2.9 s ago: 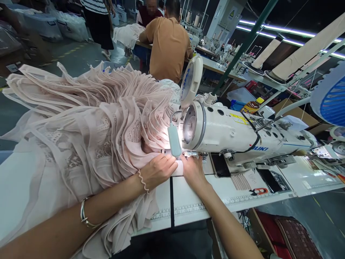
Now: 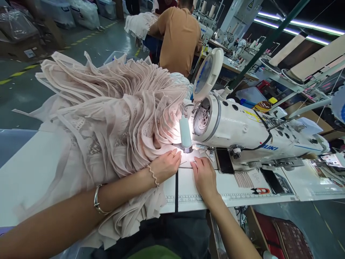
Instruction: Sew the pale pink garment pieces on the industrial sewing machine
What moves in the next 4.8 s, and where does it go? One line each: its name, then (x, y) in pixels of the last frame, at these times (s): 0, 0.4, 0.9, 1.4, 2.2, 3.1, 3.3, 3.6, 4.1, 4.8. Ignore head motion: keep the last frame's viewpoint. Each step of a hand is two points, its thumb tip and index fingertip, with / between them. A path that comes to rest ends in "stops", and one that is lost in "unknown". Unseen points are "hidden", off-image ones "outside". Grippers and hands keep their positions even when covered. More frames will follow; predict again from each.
left hand: (178, 161)/(180, 157) (179, 162)/(181, 157) (177, 159)/(183, 155) (178, 167)/(186, 160) (182, 160)/(181, 162) (183, 160)/(187, 155) (183, 159)/(186, 154) (182, 157)/(185, 154) (179, 154)/(179, 157) (178, 153)/(181, 152)
right hand: (194, 161)/(193, 159) (189, 157)/(188, 158) (190, 154)/(189, 155) (190, 156)/(188, 158) (190, 158)/(183, 151) (194, 157)/(184, 148) (195, 157)/(184, 148) (194, 156)/(184, 148) (195, 155)/(184, 148) (194, 157)/(184, 151)

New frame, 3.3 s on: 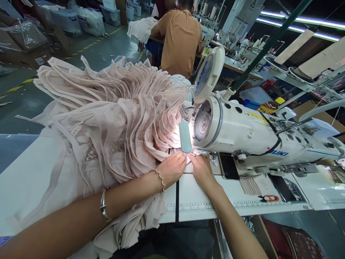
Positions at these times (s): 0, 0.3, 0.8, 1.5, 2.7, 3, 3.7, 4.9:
pale pink lace garment piece: (160, 155) (159, 154) (158, 152) (160, 150) (162, 151) (160, 150) (158, 148) (160, 145)
left hand: (184, 163)/(188, 158) (183, 161)/(186, 158) (180, 159)/(180, 162) (179, 157)/(183, 156) (182, 161)/(180, 163) (177, 160)/(181, 161) (175, 158)/(184, 157) (180, 159)/(178, 155)
right hand: (197, 161)/(185, 152) (196, 160)/(185, 151) (196, 159)/(185, 152) (196, 161)/(186, 155) (194, 166)/(184, 162) (195, 165)/(184, 163) (194, 164)/(184, 161) (193, 158)/(187, 151)

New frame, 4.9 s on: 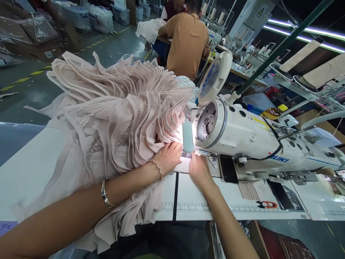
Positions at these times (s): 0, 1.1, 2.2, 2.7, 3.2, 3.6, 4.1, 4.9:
pale pink lace garment piece: (162, 144) (164, 139) (165, 137) (166, 131) hidden hidden hidden hidden
pale pink lace garment piece: hidden hidden hidden hidden (154, 155) (157, 167) (164, 154) (159, 145)
left hand: (180, 159)/(178, 154) (179, 151)/(180, 153) (179, 151)/(179, 154) (176, 140)/(178, 140) unknown
right hand: (193, 159)/(187, 151) (196, 161)/(187, 154) (195, 162)/(185, 151) (191, 158)/(186, 151) (189, 160)/(183, 157) (163, 180)/(164, 176) (183, 165)/(185, 157) (181, 172)/(179, 171)

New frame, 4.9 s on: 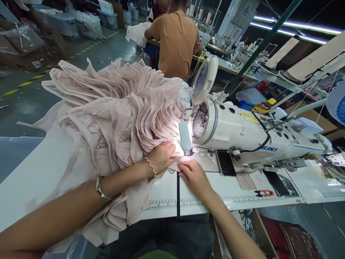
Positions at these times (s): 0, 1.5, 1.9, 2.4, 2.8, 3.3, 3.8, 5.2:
pale pink lace garment piece: (158, 146) (161, 155) (161, 157) (164, 156) (164, 156) (162, 156) (164, 157) (162, 154)
left hand: (172, 156)/(172, 157) (177, 161)/(180, 157) (180, 166)/(184, 161) (177, 169)/(189, 163) (181, 167)/(186, 162) (180, 164)/(182, 164) (184, 164)/(187, 160) (183, 159)/(185, 158)
right hand: (181, 170)/(179, 169) (192, 159)/(187, 156) (193, 156)/(190, 158) (190, 160)/(188, 160) (189, 160)/(187, 161) (186, 164)/(183, 156) (193, 158)/(184, 152) (190, 156)/(184, 154)

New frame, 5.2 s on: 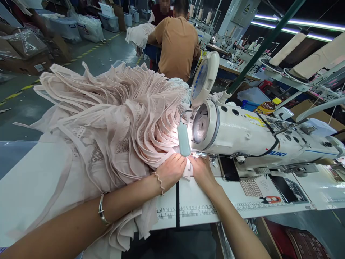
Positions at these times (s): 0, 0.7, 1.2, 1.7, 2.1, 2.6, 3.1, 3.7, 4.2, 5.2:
pale pink lace garment piece: (161, 158) (159, 151) (161, 152) (161, 151) (161, 153) (161, 153) (159, 152) stops
right hand: (191, 160)/(184, 157) (193, 163)/(185, 159) (188, 163)/(184, 159) (193, 162)/(186, 159) (188, 165)/(186, 165) (191, 162)/(188, 166) (194, 168)/(184, 166) (194, 167)/(184, 165) (193, 165)/(184, 159) (193, 158)/(188, 154)

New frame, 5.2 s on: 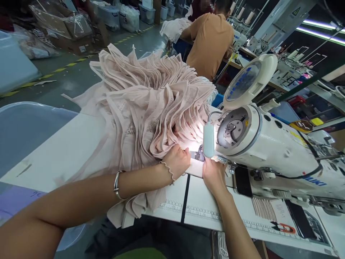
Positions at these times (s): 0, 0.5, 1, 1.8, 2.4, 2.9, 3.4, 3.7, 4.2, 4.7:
pale pink lace garment piece: (174, 144) (183, 135) (181, 134) hidden hidden hidden hidden hidden hidden hidden
pale pink lace garment piece: hidden hidden hidden (175, 147) (175, 147) (177, 147) (171, 141) (177, 164) (178, 155) (179, 155)
right hand: (207, 161)/(201, 155) (211, 164)/(201, 163) (210, 166)/(199, 155) (207, 165)/(198, 153) (208, 166)/(198, 154) (212, 160)/(211, 160) (206, 166)/(203, 168) (206, 165)/(201, 166) (209, 165)/(203, 164) (202, 166)/(200, 164)

